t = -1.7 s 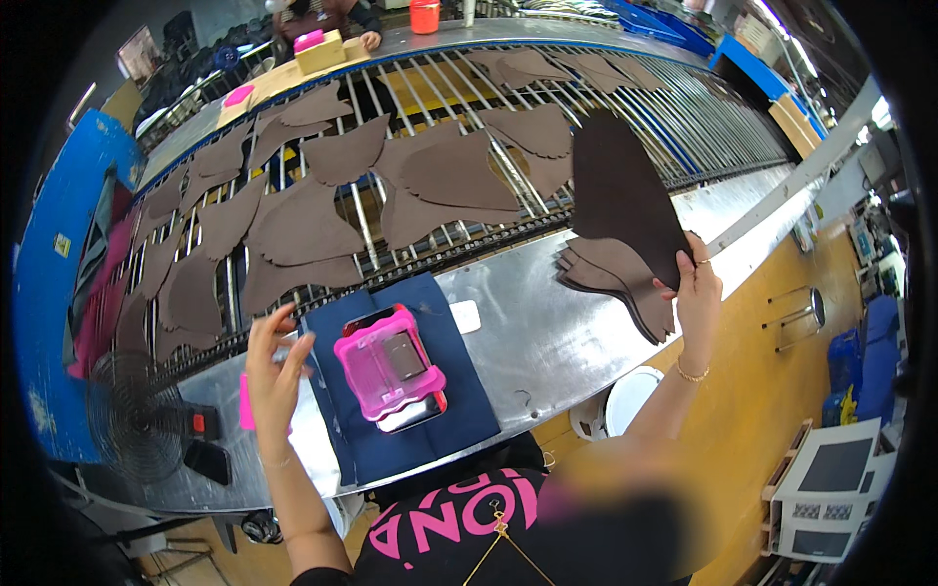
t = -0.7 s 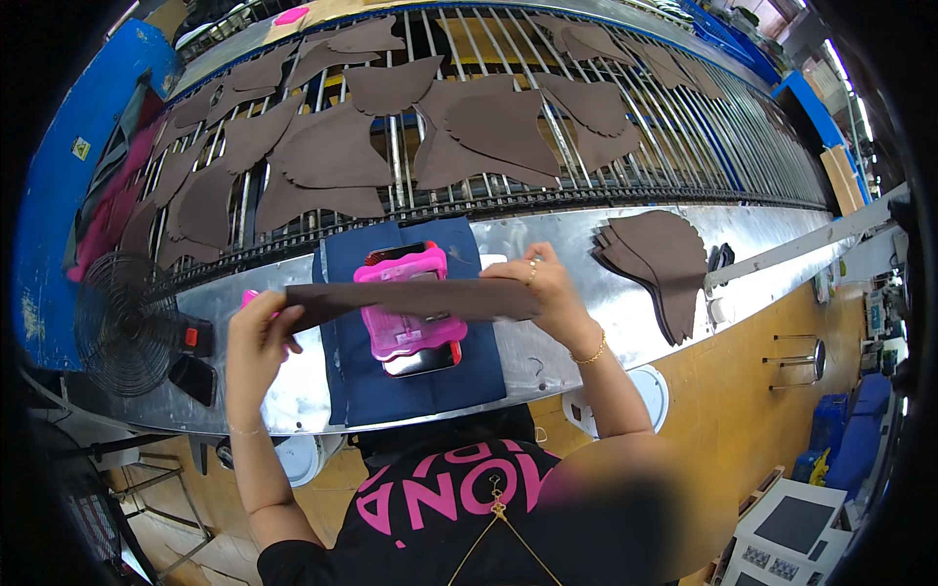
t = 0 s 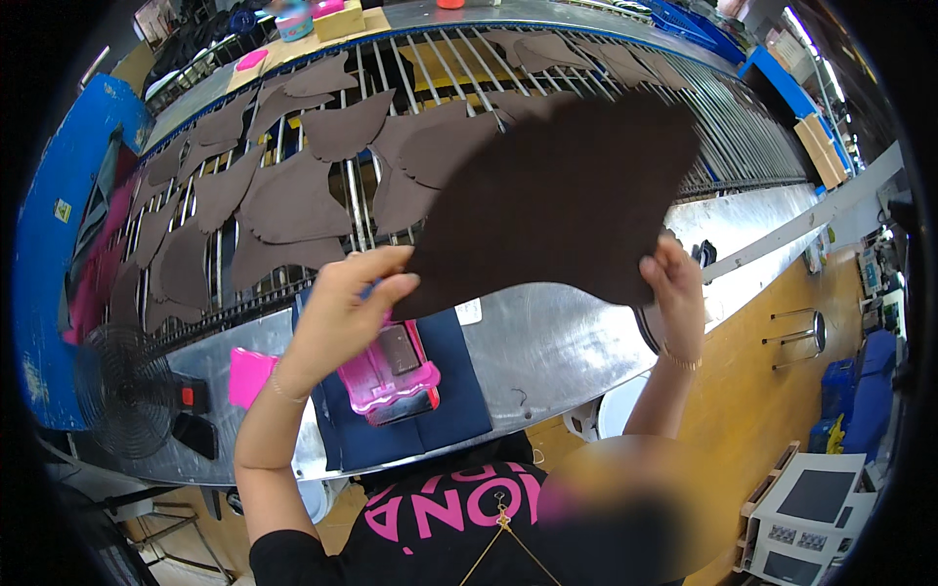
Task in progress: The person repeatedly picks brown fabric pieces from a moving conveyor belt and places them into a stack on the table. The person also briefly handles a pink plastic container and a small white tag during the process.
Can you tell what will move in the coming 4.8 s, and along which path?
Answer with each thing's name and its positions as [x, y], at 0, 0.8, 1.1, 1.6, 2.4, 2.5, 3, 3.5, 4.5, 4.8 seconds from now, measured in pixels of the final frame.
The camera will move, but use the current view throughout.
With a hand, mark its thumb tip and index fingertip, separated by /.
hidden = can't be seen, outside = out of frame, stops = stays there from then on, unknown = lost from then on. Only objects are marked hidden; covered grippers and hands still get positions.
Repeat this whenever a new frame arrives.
brown scalloped fabric piece: [564, 205] [180, 229] [185, 228] [192, 225] [202, 227] [197, 228] [199, 226] [300, 174] [456, 87] [465, 94]
brown scalloped fabric piece: [528, 104] [534, 122] [536, 116] [545, 131] [549, 144] [549, 147] [550, 150] [542, 139] stops
left hand: [407, 280]/[398, 272] [186, 337]/[182, 316] [189, 340]/[183, 318] [196, 338]/[191, 317] [199, 343]/[193, 322] [198, 346]/[191, 326] [202, 354]/[194, 333] [248, 307]/[250, 295] [320, 100]/[324, 33] [230, 270]/[199, 228]
right hand: [642, 256]/[641, 249] [578, 137]/[577, 145] [565, 140]/[574, 135] [583, 157]/[593, 157] [585, 171]/[592, 167] [587, 174]/[593, 170] [588, 176]/[596, 175] [510, 131]/[498, 116] [509, 132]/[511, 130] [493, 130]/[498, 126]

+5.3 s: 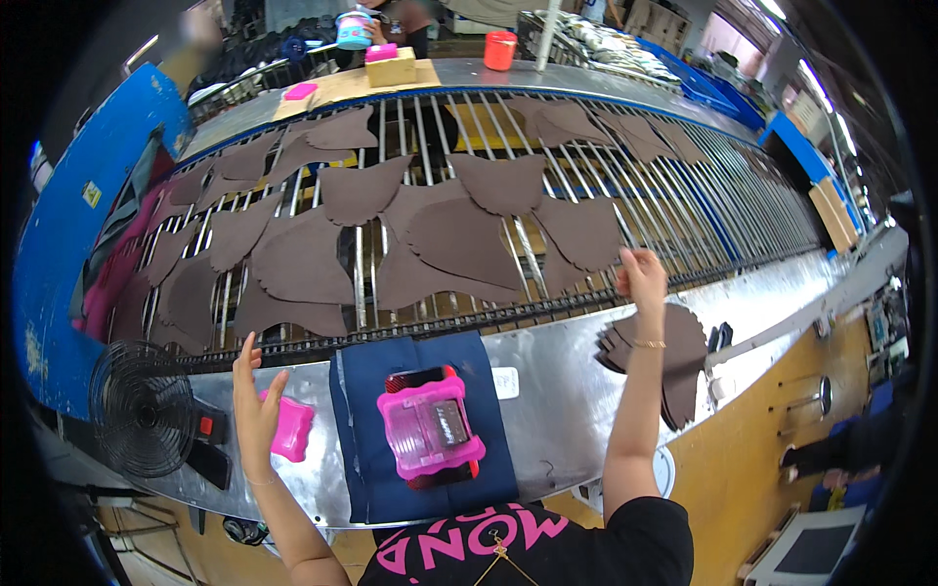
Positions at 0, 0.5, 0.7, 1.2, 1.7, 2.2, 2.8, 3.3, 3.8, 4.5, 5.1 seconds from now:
brown scalloped fabric piece: [677, 344] [662, 341] [667, 345] [663, 271] [322, 325] [516, 384] [622, 248] [579, 250] [530, 287] stops
brown scalloped fabric piece: hidden hidden hidden [654, 362] [654, 362] [654, 362] [654, 362] [654, 362] [670, 345] [681, 324] [318, 328]
left hand: [284, 376]/[252, 336] [318, 387]/[292, 344] [319, 396]/[292, 352] [370, 380]/[335, 323] [227, 427]/[228, 417] [385, 412]/[384, 403] [417, 370]/[415, 339] [298, 390]/[287, 363] [334, 386]/[323, 356] [355, 396]/[342, 360] [234, 415]/[229, 407]
right hand: [624, 251]/[627, 258] [672, 384]/[692, 388] [676, 385]/[695, 389] [692, 350]/[690, 331] [443, 409]/[452, 404] [564, 402]/[561, 398] [675, 273]/[675, 261] [631, 265]/[638, 259] [676, 382]/[695, 383] [724, 359]/[726, 342] [445, 401]/[447, 378]

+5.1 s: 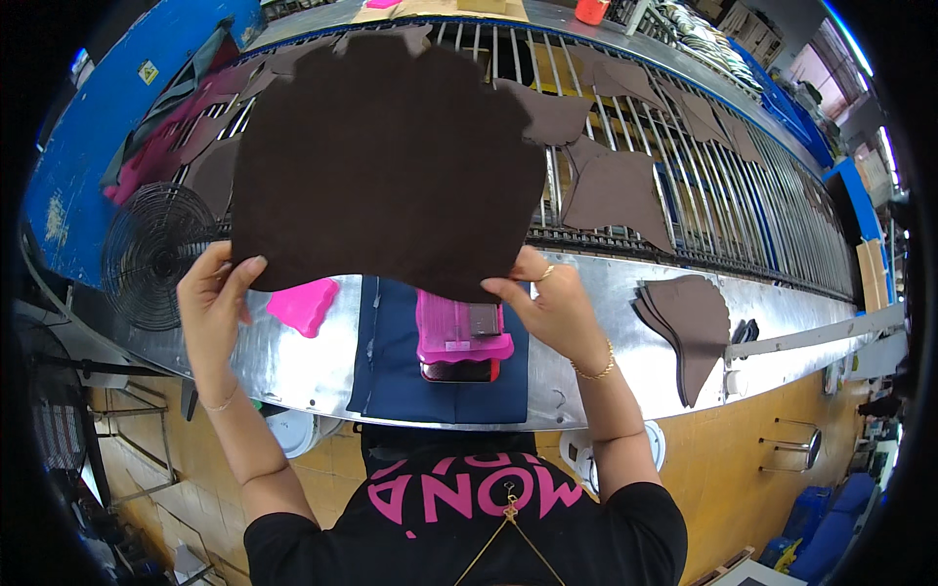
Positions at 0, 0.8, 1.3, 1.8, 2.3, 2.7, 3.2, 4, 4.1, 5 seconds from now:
brown scalloped fabric piece: [384, 168] [641, 314] [704, 222] [642, 178] [626, 181] stops
brown scalloped fabric piece: [689, 319] [689, 319] [689, 319] [689, 319] [689, 319] [694, 312] [727, 295] [330, 271] [357, 309] [708, 221]
left hand: [259, 258]/[256, 251] [491, 291]/[491, 280] [673, 155]/[672, 150] [575, 121]/[641, 118] [451, 127]/[482, 80] [400, 176]/[396, 111] [420, 228]/[412, 154] [243, 281]/[244, 280] [259, 293]/[260, 298] [514, 256]/[521, 215]
right hand: [489, 286]/[496, 262] [640, 351]/[642, 351] [693, 281]/[730, 259] [604, 211]/[606, 207] [597, 180]/[583, 189] [695, 355]/[712, 370] [729, 341]/[742, 332] [480, 297]/[464, 279] [493, 304]/[478, 290] [708, 299]/[710, 287]

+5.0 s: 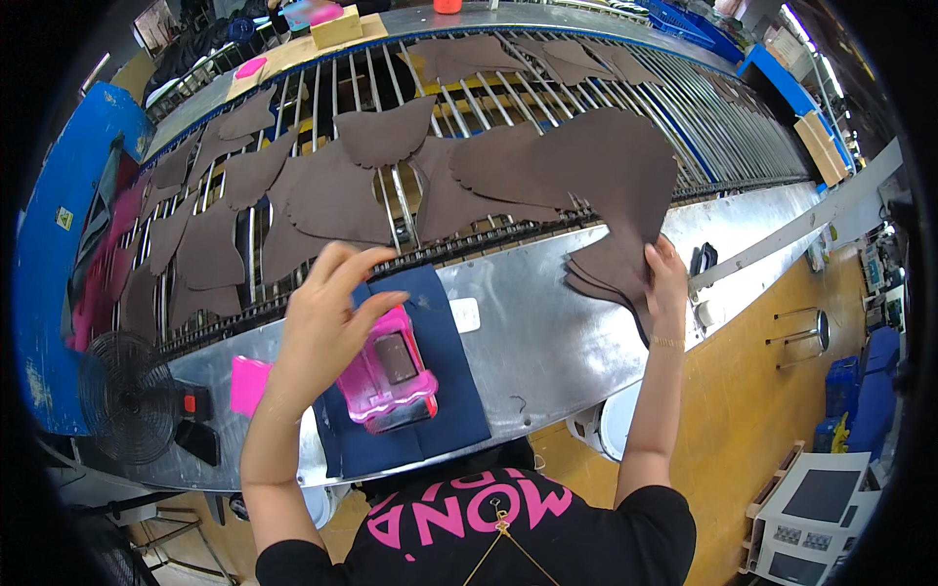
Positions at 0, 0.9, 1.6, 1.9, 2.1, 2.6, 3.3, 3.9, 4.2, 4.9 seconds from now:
brown scalloped fabric piece: [616, 168] [582, 143] stops
brown scalloped fabric piece: [608, 268] [608, 268] [608, 268] [608, 268] [608, 268] [647, 268] [351, 183] [370, 369] [513, 363] [577, 205]
small white tag: [465, 315] [465, 315] [581, 171] [601, 160] stops
left hand: [397, 301]/[389, 258] [272, 340]/[253, 308] [274, 359]/[255, 332] [280, 352]/[260, 320] [275, 350]/[256, 321] [282, 355]/[263, 322] [238, 329]/[238, 310] [263, 384]/[264, 383] [369, 353]/[368, 343] [494, 136]/[502, 98]
right hand: [646, 246]/[645, 232] [549, 213]/[555, 201] [593, 181]/[601, 180] [626, 175]/[634, 179] [648, 255]/[665, 254] [657, 312]/[679, 300] [456, 303]/[456, 271] [465, 335]/[442, 329] [563, 355]/[553, 339] [652, 247]/[653, 236]

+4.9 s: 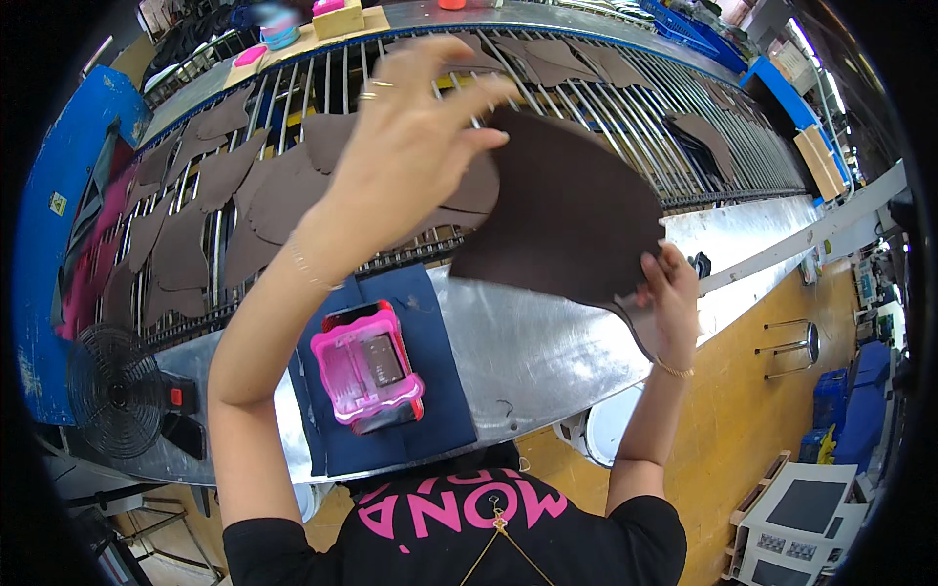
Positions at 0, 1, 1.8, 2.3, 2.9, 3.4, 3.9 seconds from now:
brown scalloped fabric piece: [569, 212] [557, 124] [559, 137] [535, 143] stops
small white tag: [596, 164] [596, 164] [584, 181] [578, 189] [576, 191] [569, 189] [564, 193]
left hand: [484, 139]/[495, 99] [207, 315]/[181, 291] [207, 329]/[176, 305] [218, 327]/[181, 301] [226, 338]/[189, 308] [229, 344]/[192, 314] [223, 347]/[186, 323]
right hand: [644, 256]/[646, 245] [596, 172]/[602, 182] [597, 189]/[597, 199] [581, 189]/[579, 197] [580, 193]/[584, 204] [576, 190]/[579, 202] [568, 199]/[574, 203]

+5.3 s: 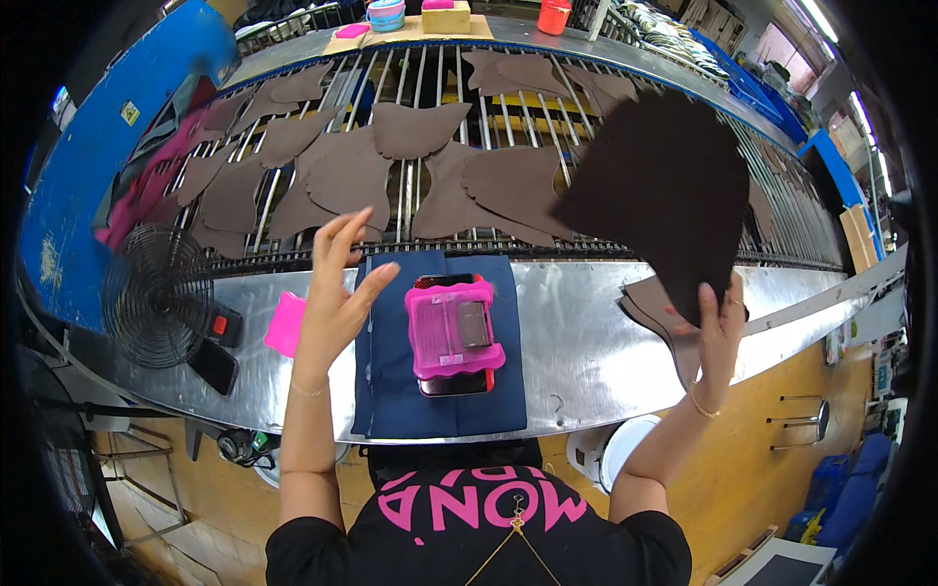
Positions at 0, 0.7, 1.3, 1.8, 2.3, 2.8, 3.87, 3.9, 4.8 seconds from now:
brown scalloped fabric piece: [663, 190] [384, 232] [626, 330] [672, 190] [639, 204] stops
brown scalloped fabric piece: [657, 311] [657, 311] [657, 311] [657, 311] [657, 311] [682, 304] [521, 214] [505, 208] [497, 297]
left hand: [389, 271]/[360, 208] [260, 311]/[263, 311] [490, 321]/[489, 313] [390, 264]/[390, 238] [338, 272]/[331, 243] [349, 275]/[339, 239] [411, 264]/[420, 250] [396, 262]/[407, 251] [372, 322]/[372, 321]
right hand: [708, 284]/[712, 262] [481, 311]/[471, 301] [653, 350]/[654, 342] [711, 238]/[709, 230] [682, 243]/[688, 234] [678, 348]/[704, 348] [613, 274]/[618, 244] [599, 276]/[603, 249] [561, 332]/[558, 329]

